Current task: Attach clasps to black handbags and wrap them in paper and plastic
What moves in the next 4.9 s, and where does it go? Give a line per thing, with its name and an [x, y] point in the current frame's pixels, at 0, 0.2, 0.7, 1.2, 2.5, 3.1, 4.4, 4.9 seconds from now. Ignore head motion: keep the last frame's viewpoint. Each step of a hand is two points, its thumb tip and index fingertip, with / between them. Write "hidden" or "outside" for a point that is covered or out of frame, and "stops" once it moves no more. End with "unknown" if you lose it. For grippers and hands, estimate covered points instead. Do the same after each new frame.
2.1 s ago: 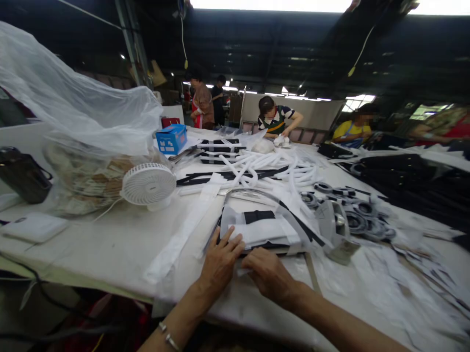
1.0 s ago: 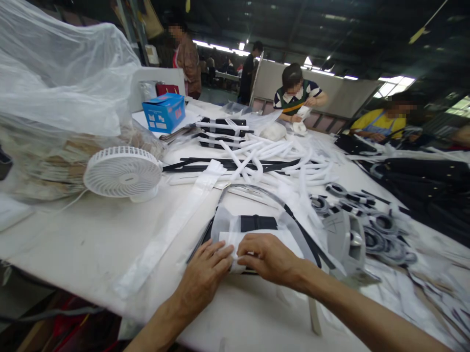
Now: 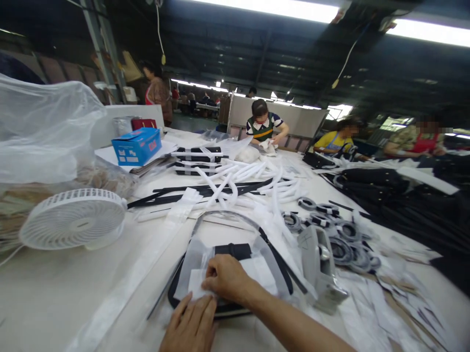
left hand: [209, 318]/[217, 303] [211, 324]/[213, 303] [215, 328]/[216, 300] [210, 329]/[217, 303] [202, 330]/[217, 301] [198, 331]/[215, 300] [209, 275]/[211, 274] [206, 275]/[210, 270]
right hand: [204, 287]/[206, 282] [203, 285]/[206, 280] [286, 247]/[283, 249] [335, 270]/[335, 282] [253, 313]/[263, 321] [209, 287]/[210, 279] [248, 282]/[241, 254] [282, 244]/[272, 242]

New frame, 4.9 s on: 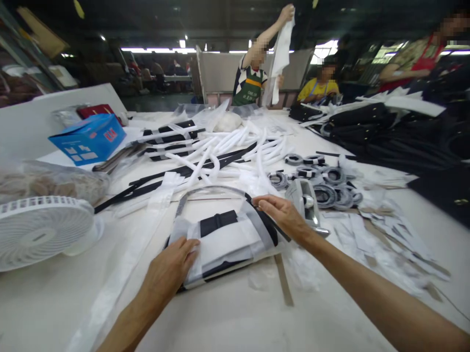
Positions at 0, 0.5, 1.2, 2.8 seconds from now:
black handbag wrapped in white paper: [222, 242] [223, 244] [229, 245] [236, 230]
left hand: [192, 250]/[198, 245] [236, 207]/[238, 204] [258, 225]/[264, 220] unknown
right hand: [260, 205]/[252, 206] [262, 215]/[261, 220] [265, 240]/[273, 241] [253, 228]/[254, 219]

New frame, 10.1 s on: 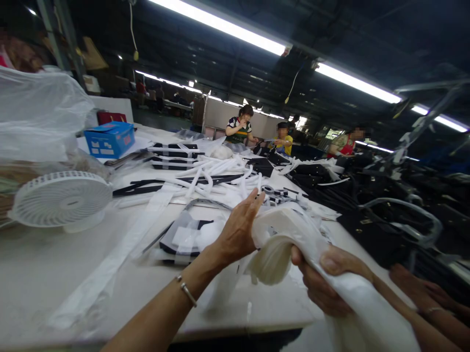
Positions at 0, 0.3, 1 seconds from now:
left hand: [267, 234]/[263, 196] [268, 240]/[278, 211] [272, 249]/[274, 239]
right hand: [322, 262]/[295, 261] [320, 268]/[293, 268] [319, 279]/[293, 278]

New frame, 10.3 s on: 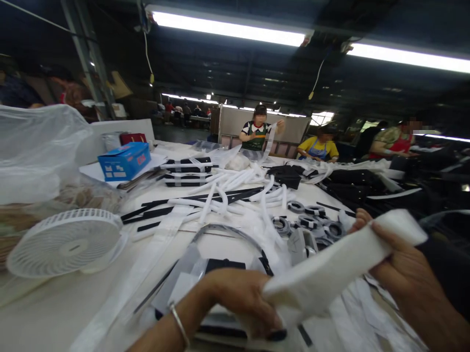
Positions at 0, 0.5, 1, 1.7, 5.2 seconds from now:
black handbag wrapped in white paper: [217, 284] [217, 284] [217, 284] [217, 284] [221, 323]
bundle of white paper strips: [338, 266] [242, 204] [246, 208] [230, 212] [230, 212]
left hand: [275, 331]/[271, 320] [213, 219]/[213, 215] [213, 213]/[213, 209] [224, 199]/[223, 200] [213, 223]/[215, 228]
right hand: [354, 216]/[357, 206] [275, 190]/[276, 190] [286, 209]/[290, 199] [226, 201]/[225, 196] outside

